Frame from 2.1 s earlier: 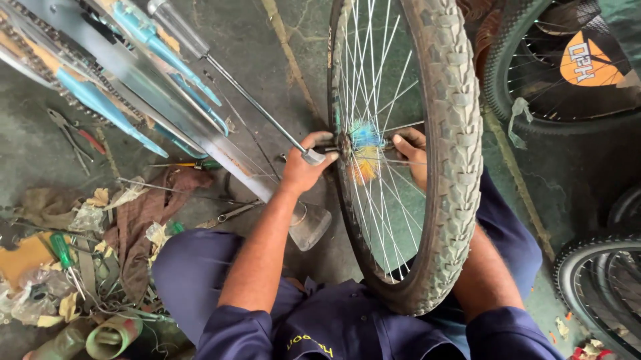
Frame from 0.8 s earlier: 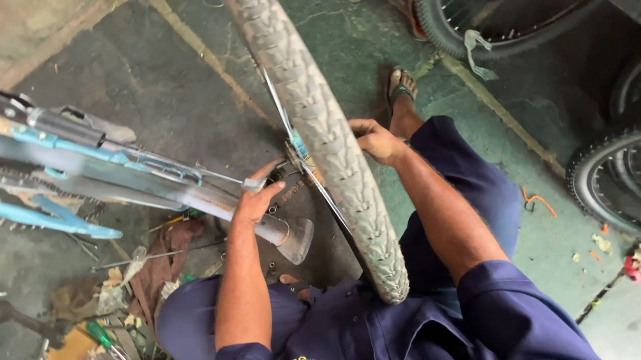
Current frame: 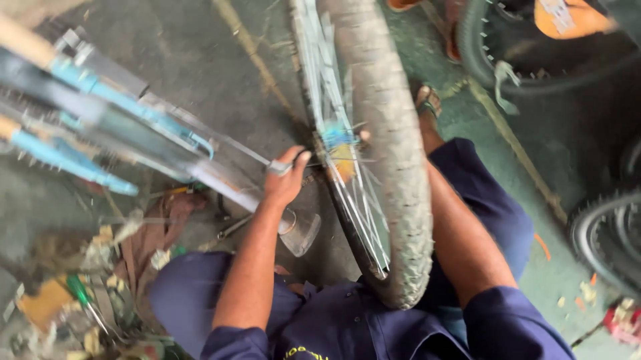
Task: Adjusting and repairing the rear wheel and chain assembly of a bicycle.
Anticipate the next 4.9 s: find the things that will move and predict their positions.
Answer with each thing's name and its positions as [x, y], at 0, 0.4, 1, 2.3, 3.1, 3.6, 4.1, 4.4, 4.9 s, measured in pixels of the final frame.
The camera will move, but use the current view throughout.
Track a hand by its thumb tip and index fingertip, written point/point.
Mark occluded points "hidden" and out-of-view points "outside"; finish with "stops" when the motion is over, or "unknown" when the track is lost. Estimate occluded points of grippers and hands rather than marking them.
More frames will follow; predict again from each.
bicycle wheel with colourful hub brush: [363, 135] [359, 132] [360, 131] [362, 136] [358, 135] [340, 137] [337, 136] [363, 138] [363, 136]
left hand: [307, 155]/[303, 148] [305, 149]/[301, 150] [302, 144]/[302, 153] [311, 158]/[306, 146] [301, 171]/[303, 146] [298, 177]/[300, 152] [298, 179]/[300, 152] [305, 178]/[308, 151] [304, 174]/[308, 149]
right hand: [367, 127]/[361, 122] [360, 131]/[358, 137] [360, 136]/[358, 132] [356, 135]/[369, 93] [359, 144]/[358, 117] [368, 149]/[361, 132] [364, 149]/[356, 135] [355, 151]/[346, 140] [356, 153]/[348, 143]

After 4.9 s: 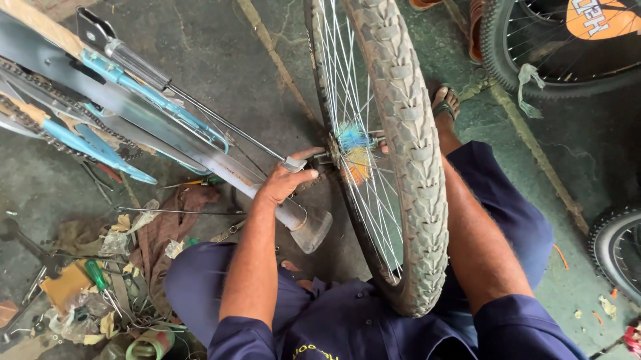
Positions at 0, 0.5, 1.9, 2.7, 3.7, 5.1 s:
bicycle wheel with colourful hub brush: [376, 140] [375, 142] [373, 141] [374, 140] [374, 141] [352, 140]
left hand: [316, 176]/[320, 151] [317, 178]/[321, 152] [315, 150]/[314, 154] [323, 160]/[318, 151] [313, 179]/[317, 152] [314, 159]/[309, 160]
right hand: [368, 157]/[360, 147] [376, 151]/[369, 142] [371, 143]/[371, 144] [372, 137]/[368, 141] [377, 158]/[376, 135] [368, 146]/[362, 139]

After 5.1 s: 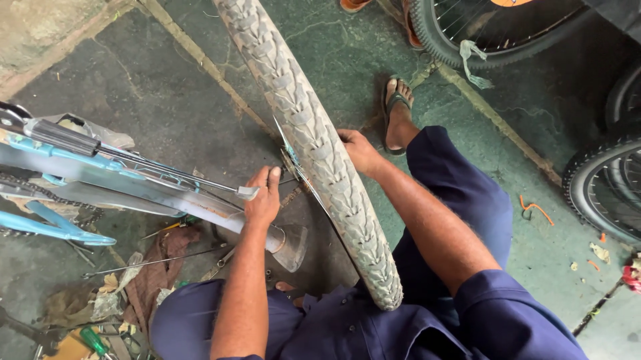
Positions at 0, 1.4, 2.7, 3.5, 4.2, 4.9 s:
bicycle wheel with colourful hub brush: [311, 142] [279, 150] [334, 138] [315, 135] [281, 140] [268, 154]
left hand: [277, 169]/[274, 171] [278, 185]/[271, 175] [285, 181]/[281, 159] [279, 177]/[276, 159] [270, 168]/[269, 158] [268, 167]/[260, 160]
right hand: [327, 143]/[322, 138] [329, 134]/[330, 144] [319, 162]/[305, 151] [336, 137]/[329, 124] [349, 119]/[345, 110] [323, 169]/[341, 114]

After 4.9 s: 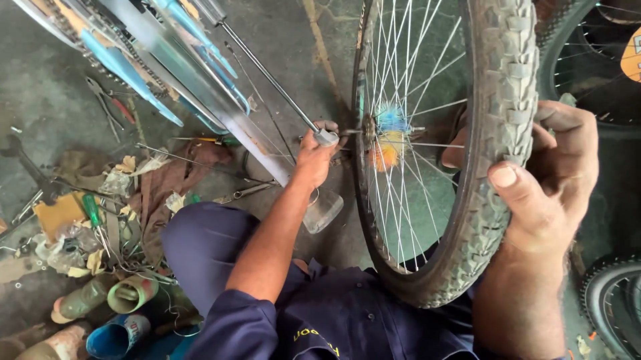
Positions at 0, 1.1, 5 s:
left hand: [337, 138]/[332, 128] [361, 145]/[365, 130] [248, 224]/[234, 213]
right hand: [494, 174]/[523, 126] [497, 162]/[526, 109] unknown

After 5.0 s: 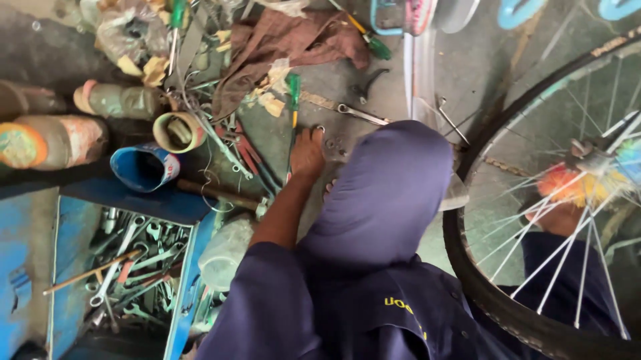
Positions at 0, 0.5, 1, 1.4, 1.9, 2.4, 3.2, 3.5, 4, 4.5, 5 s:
bicycle wheel with colourful hub brush: hidden hidden outside [608, 182] [608, 182] [591, 166] [582, 128] [583, 124] [588, 122] [592, 121] [595, 120]
flat metal washer: [319, 130] [376, 129] [494, 128] outside outside outside outside [607, 164] [545, 137] hidden hidden
small axle nut: hidden hidden hidden hidden hidden hidden [632, 218] hidden hidden hidden [557, 133]
left hand: [323, 150]/[318, 132] [331, 142]/[331, 138] [426, 63]/[435, 44] outside outside outside outside outside outside outside outside

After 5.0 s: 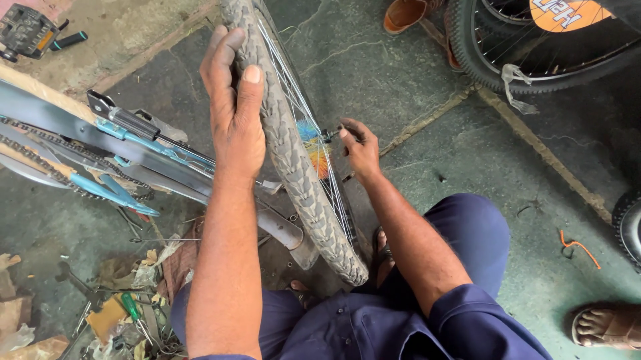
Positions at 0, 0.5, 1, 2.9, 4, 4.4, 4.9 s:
bicycle wheel with colourful hub brush: [296, 142] [299, 143] [300, 143] [335, 142] [365, 133] [378, 119] [386, 116]
left hand: [252, 73]/[241, 42] [260, 77]/[245, 44] [257, 78]/[243, 46] [204, 250]/[213, 260] [306, 153]/[302, 146] [317, 153]/[310, 143] [319, 220]/[313, 208]
right hand: [340, 133]/[342, 121] [345, 126]/[345, 124] [348, 126]/[345, 128] [313, 127]/[316, 101] [416, 60]/[408, 36] [364, 128]/[367, 118] [355, 128]/[359, 122]

